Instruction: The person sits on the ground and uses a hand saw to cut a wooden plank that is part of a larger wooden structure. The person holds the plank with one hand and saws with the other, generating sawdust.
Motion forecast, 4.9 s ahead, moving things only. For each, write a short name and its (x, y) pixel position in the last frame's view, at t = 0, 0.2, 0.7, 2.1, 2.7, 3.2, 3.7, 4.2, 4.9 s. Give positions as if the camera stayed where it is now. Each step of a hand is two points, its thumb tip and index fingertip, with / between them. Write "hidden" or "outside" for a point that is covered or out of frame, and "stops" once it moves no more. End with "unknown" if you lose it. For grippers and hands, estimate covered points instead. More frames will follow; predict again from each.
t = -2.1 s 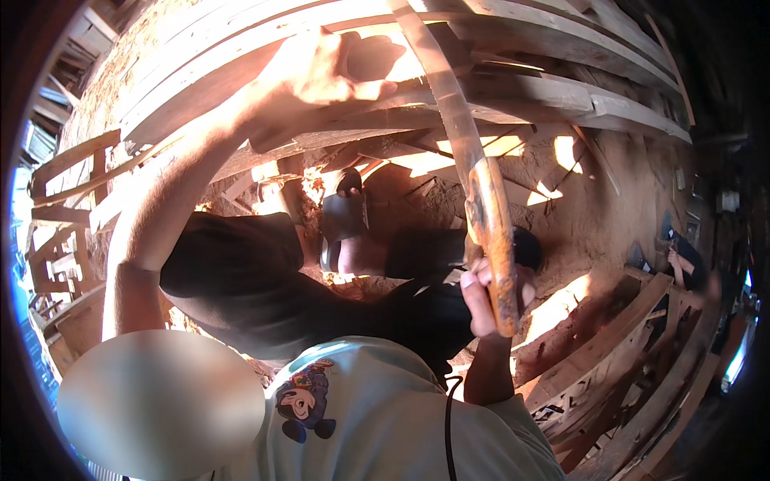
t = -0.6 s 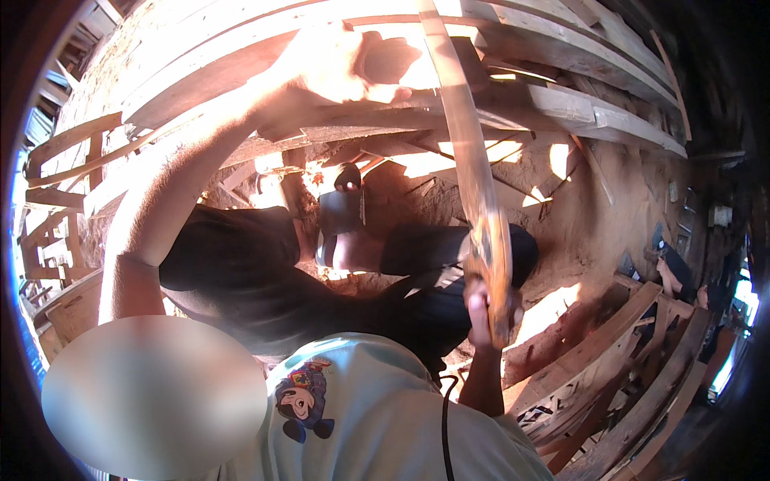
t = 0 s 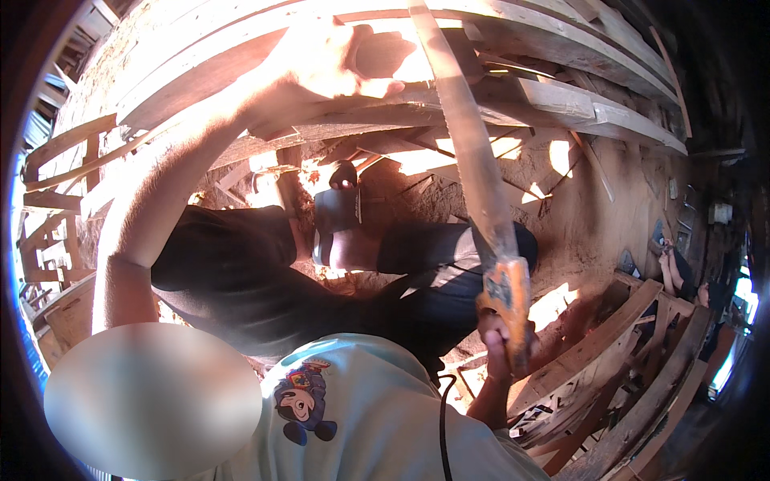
hand saw with orange wooden handle: (486, 202) (487, 185) (487, 163) (488, 163) (462, 170) (475, 206) (475, 162) (481, 199) (479, 191)
short pale wooden plank: (361, 67) (383, 74) (371, 67) (369, 77) (345, 68) (350, 85) (353, 91) (350, 81) (356, 90)
left hand: (392, 84)/(368, 41) (405, 82)/(376, 40) (396, 83)/(369, 33) (393, 109)/(370, 60) (363, 92)/(375, 44) (395, 117)/(382, 34) (398, 115)/(384, 55) (378, 99)/(386, 36) (391, 113)/(387, 42)
right hand: (491, 330)/(502, 323) (492, 312)/(508, 305) (490, 298)/(503, 297) (506, 297)/(508, 305) (475, 291)/(478, 294) (467, 350)/(473, 345) (478, 305)/(472, 307) (479, 353)/(497, 343) (479, 328)/(485, 329)

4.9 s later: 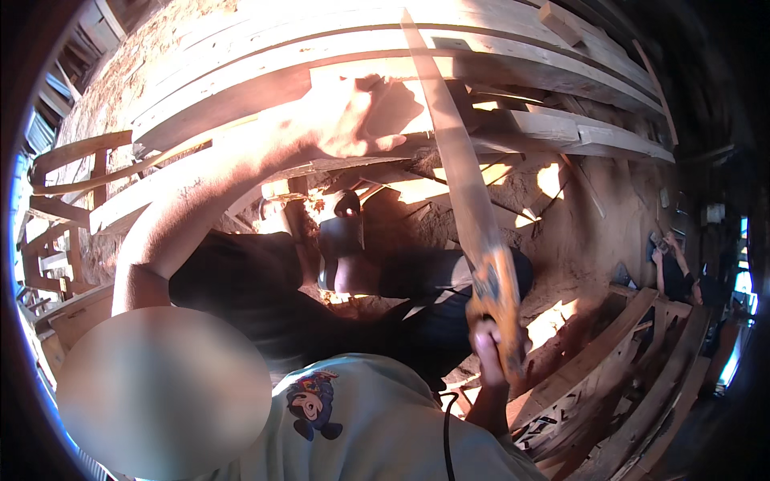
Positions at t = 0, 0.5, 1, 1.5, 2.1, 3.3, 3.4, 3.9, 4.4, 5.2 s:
hand saw with orange wooden handle: (473, 210) (470, 200) (461, 196) (470, 219) (465, 217) (461, 132) (460, 125) (485, 243) (470, 183) (489, 238)
short pale wooden plank: (361, 120) (358, 108) (346, 105) (351, 101) (370, 113) (370, 102) (368, 101) (368, 92) (365, 100) (366, 103)
left hand: (393, 142)/(389, 75) (397, 134)/(369, 82) (395, 128)/(365, 77) (386, 125)/(366, 76) (409, 140)/(390, 85) (408, 127)/(384, 76) (411, 127)/(383, 78) (396, 108)/(371, 59) (395, 121)/(375, 67) (397, 124)/(381, 70)
right hand: (479, 336)/(485, 337) (474, 331)/(480, 332) (471, 322)/(476, 326) (471, 341)/(487, 338) (464, 333)/(473, 336) (459, 227)/(464, 229) (456, 218)/(463, 217) (511, 370)/(524, 351) (489, 299)/(500, 299) (504, 356)/(515, 347)

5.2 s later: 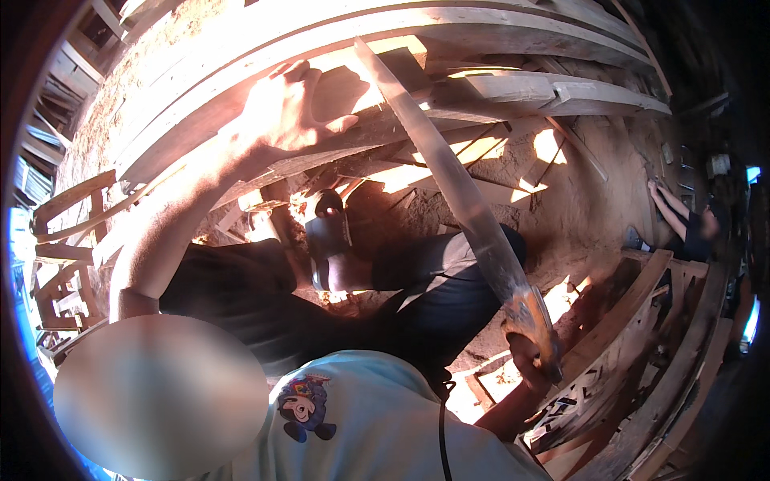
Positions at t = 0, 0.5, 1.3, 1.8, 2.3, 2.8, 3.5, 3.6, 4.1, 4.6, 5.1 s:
hand saw with orange wooden handle: (475, 222) (428, 157) (449, 220) (425, 144) (448, 205) (438, 150) (526, 167) (530, 164) (503, 158) (512, 151) (525, 157)
short pale wooden plank: (319, 106) (329, 116) (333, 107) (333, 110) (328, 100) (333, 101) (335, 93) (336, 91) (326, 92) stops
left hand: (352, 121)/(330, 71) (360, 130)/(333, 80) (359, 119)/(348, 75) (363, 126)/(349, 76) (362, 115)/(343, 74) (368, 115)/(362, 74) (357, 122)/(363, 76) (358, 119)/(346, 61) (331, 124)/(323, 52) (321, 119)/(314, 51) (323, 114)/(319, 56)
right hand: (504, 347)/(515, 337) (442, 271)/(449, 273) (451, 338)/(460, 333) (428, 253)/(434, 254) (453, 335)/(466, 329) (455, 272)/(462, 270) (508, 288)/(516, 296) (512, 287)/(520, 293) (502, 276)/(512, 278) (510, 270)/(517, 272) (515, 274)/(523, 276)

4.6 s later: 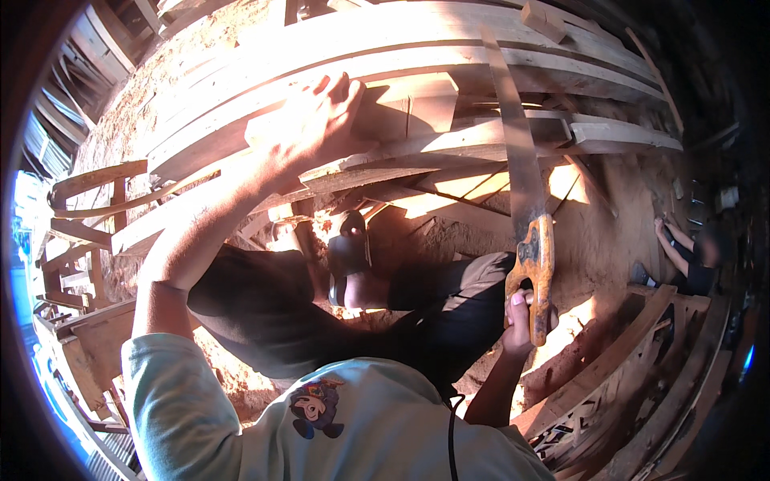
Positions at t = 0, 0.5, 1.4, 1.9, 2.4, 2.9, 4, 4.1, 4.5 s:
hand saw with orange wooden handle: (526, 186) (537, 193) (522, 191) (524, 193) (532, 193) (536, 202) (465, 198) stops
short pale wooden plank: (353, 123) (357, 123) (356, 125) (363, 133) (364, 133) (365, 134) (360, 135) stops
left hand: (354, 146)/(353, 81) (357, 141)/(356, 86) (375, 152)/(360, 87) (371, 151)/(365, 112) (355, 147)/(376, 120) (368, 154)/(393, 117) (393, 158)/(384, 99) stops
right hand: (517, 297)/(524, 299) (522, 300)/(529, 302) (514, 300)/(520, 300) (514, 302)/(520, 303) (522, 303)/(529, 303) (517, 315)/(524, 320) (469, 299)/(463, 308) stops

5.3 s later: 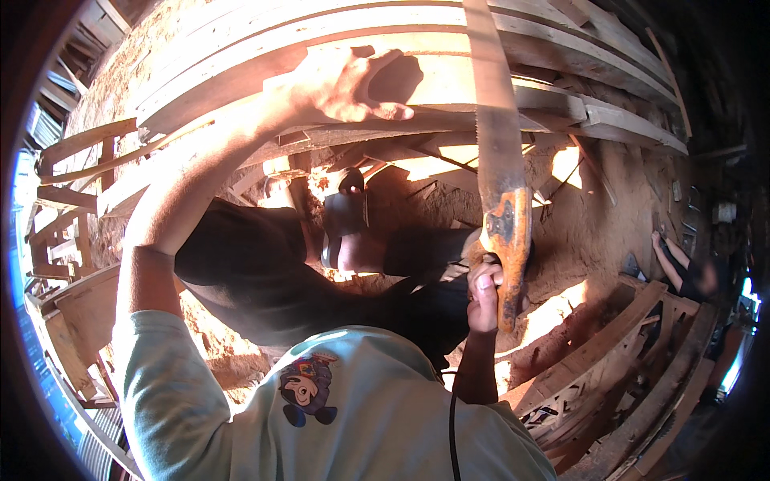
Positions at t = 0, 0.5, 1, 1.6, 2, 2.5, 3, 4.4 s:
hand saw with orange wooden handle: (500, 162) (531, 166) (511, 171) (472, 149) (460, 139) (466, 130) (463, 136) (465, 123)
left hand: (394, 103)/(390, 56) (395, 82)/(407, 40) (413, 124)/(410, 59) (386, 114)/(394, 48) (406, 117)/(381, 47) (409, 115)/(386, 51) (403, 115)/(384, 49) (402, 117)/(380, 47)
right hand: (479, 279)/(481, 284) (504, 275)/(508, 284) (479, 285)/(484, 293) (464, 274)/(466, 271) (461, 263)/(466, 264) (460, 243)/(457, 248) (456, 257)/(460, 258) (461, 245)/(463, 246)

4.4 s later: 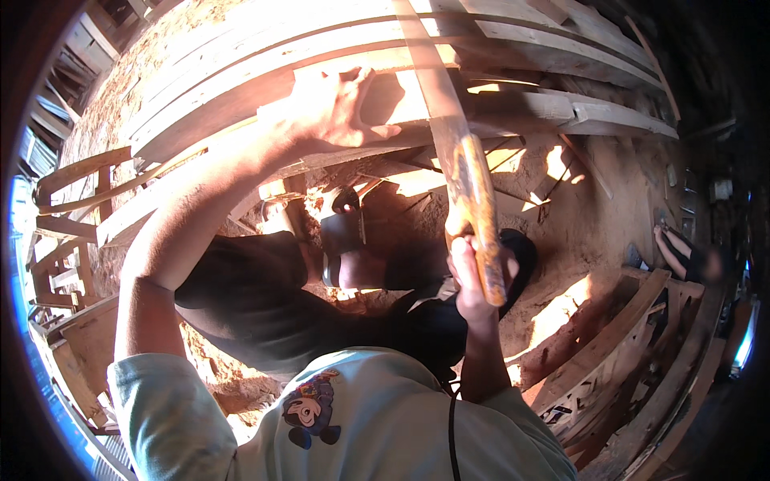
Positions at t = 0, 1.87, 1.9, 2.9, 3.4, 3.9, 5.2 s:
hand saw with orange wooden handle: (451, 135) (456, 137) (460, 141) (447, 150) (469, 177) (453, 174) (451, 173)
short pale wooden plank: (361, 108) (344, 102) (345, 102) (347, 112) (362, 107) (353, 109) (356, 106)
left hand: (389, 135)/(362, 66) (376, 134)/(380, 76) (374, 133)/(375, 74) (374, 132)/(359, 71) (394, 137)/(375, 74) (387, 126)/(368, 60) (390, 129)/(368, 69)
right hand: (457, 256)/(459, 256) (471, 254)/(471, 255) (471, 262)/(472, 264) (451, 265)/(456, 266) (479, 287)/(484, 287) (467, 286)/(469, 287) (460, 287)/(465, 288)

